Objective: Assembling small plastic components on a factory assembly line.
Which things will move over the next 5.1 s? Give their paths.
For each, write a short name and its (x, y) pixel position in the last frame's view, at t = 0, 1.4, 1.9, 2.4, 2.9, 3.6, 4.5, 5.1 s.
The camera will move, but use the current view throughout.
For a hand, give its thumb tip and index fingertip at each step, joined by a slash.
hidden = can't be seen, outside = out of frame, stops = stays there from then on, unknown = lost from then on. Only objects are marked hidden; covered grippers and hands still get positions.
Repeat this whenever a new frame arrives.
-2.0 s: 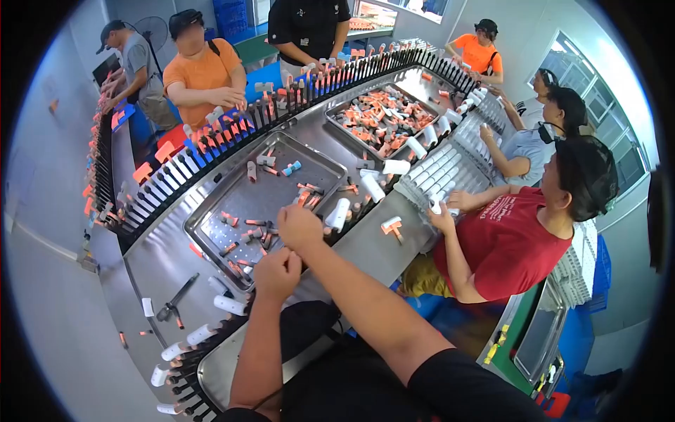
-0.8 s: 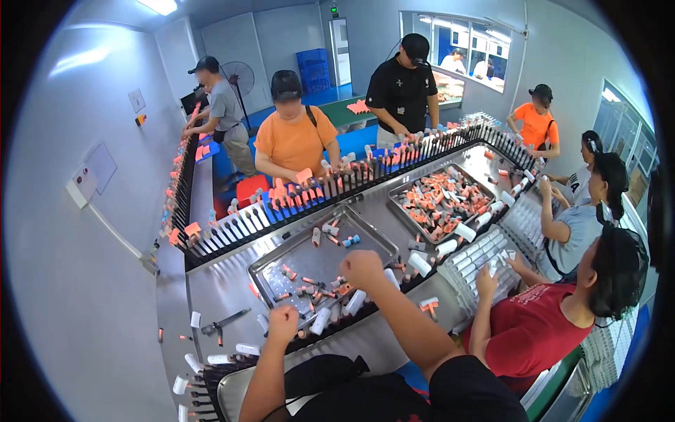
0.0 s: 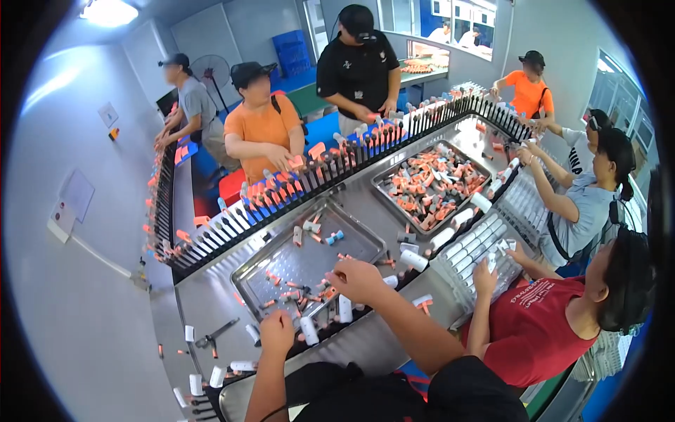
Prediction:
left hand: (285, 313)/(285, 318) (317, 302)/(313, 294) (323, 301)/(313, 287) (324, 289)/(309, 267) (330, 296)/(319, 271) (283, 319)/(276, 311) (290, 299)/(289, 287) (301, 295)/(298, 278)
right hand: (330, 276)/(341, 279) (360, 265)/(365, 267) (371, 241)/(375, 244) (402, 233)/(405, 235) (392, 245)/(393, 237) (370, 253)/(370, 246) (373, 233)/(380, 236) (356, 253)/(360, 248)

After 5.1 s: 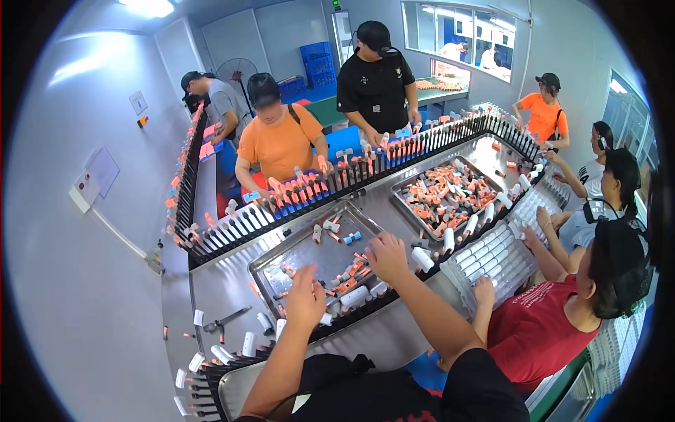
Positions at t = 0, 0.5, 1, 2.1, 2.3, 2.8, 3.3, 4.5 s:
left hand: (316, 284)/(314, 267) (322, 295)/(318, 285) (317, 291)/(311, 281) (342, 265)/(334, 249) (333, 296)/(330, 282) (318, 290)/(319, 280) (311, 294)/(311, 285) (333, 288)/(332, 277)
right hand: (368, 249)/(372, 245) (375, 232)/(374, 220) (383, 228)/(381, 224) (406, 239)/(405, 236) (397, 221)/(397, 218) (391, 210)/(389, 207) (394, 222)/(394, 222) (402, 229)/(399, 226)

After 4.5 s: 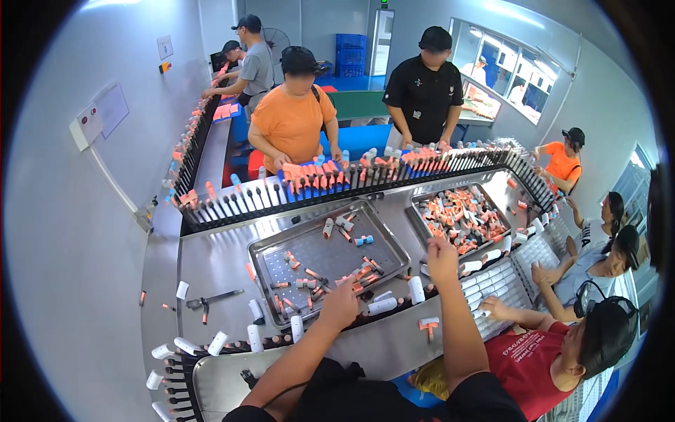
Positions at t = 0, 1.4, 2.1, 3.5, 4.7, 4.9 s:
left hand: (355, 290)/(356, 279) (362, 283)/(359, 272) (381, 292)/(373, 278) (379, 271)/(381, 258) (371, 292)/(362, 265) (389, 290)/(388, 256)
right hand: (434, 246)/(431, 243) (448, 240)/(447, 240) (425, 260)/(422, 258) (445, 252)/(445, 242) (446, 237)/(446, 227) (434, 251)/(437, 245)

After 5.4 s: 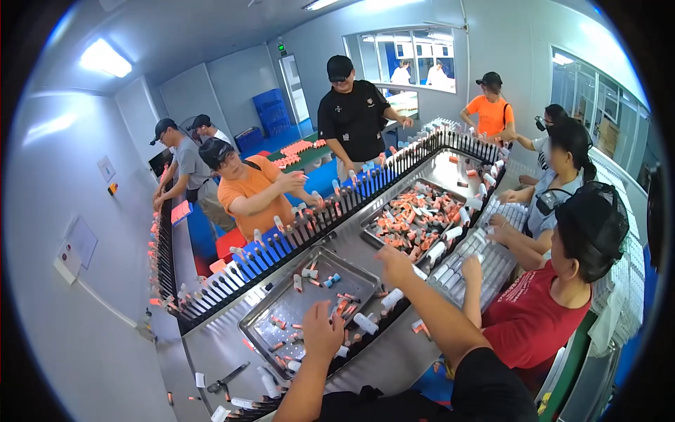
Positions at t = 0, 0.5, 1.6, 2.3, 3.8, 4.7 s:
left hand: (338, 316)/(328, 305) (340, 325)/(329, 314) (353, 309)/(345, 292) (347, 327)/(341, 314) (351, 317)/(334, 298) (347, 328)/(332, 317)
right hand: (385, 263)/(377, 259) (386, 256)/(385, 258) (407, 264)/(405, 259) (396, 246)/(400, 237) (387, 258)/(383, 255) (396, 249)/(391, 243)

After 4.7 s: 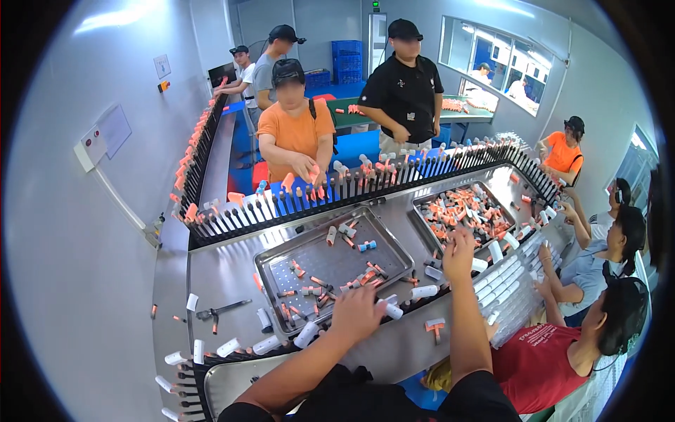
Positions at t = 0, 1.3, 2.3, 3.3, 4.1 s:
left hand: (382, 304)/(370, 286) (378, 293)/(370, 272) (365, 301)/(359, 287) (306, 322)/(302, 316) (263, 329)/(263, 318)
right hand: (454, 242)/(452, 234) (436, 255)/(433, 257) (417, 241)/(415, 240) (460, 314)/(461, 314) (466, 318)/(467, 306)

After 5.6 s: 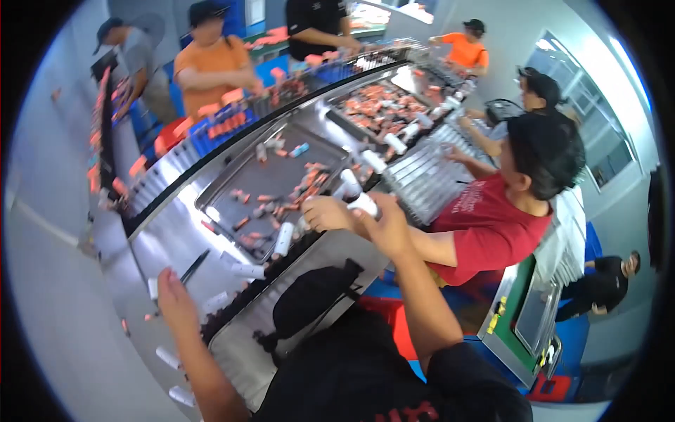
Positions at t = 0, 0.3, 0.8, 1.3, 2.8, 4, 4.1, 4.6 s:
white plastic tube: (364, 206) (302, 195) (397, 190) hidden hidden hidden hidden hidden
left hand: (171, 285)/(168, 276) (183, 292)/(176, 286) (176, 282)/(165, 270) (189, 281)/(178, 278) (213, 233)/(206, 230) (246, 193)/(240, 183) (241, 231)/(231, 223) (239, 198)/(236, 194)
right hand: (348, 213)/(355, 201) (295, 207)/(307, 190) (377, 199)/(385, 196) (418, 184)/(422, 189) (511, 286)/(501, 285) (388, 340)/(385, 340) (386, 340)/(383, 340) (383, 337)/(381, 337)

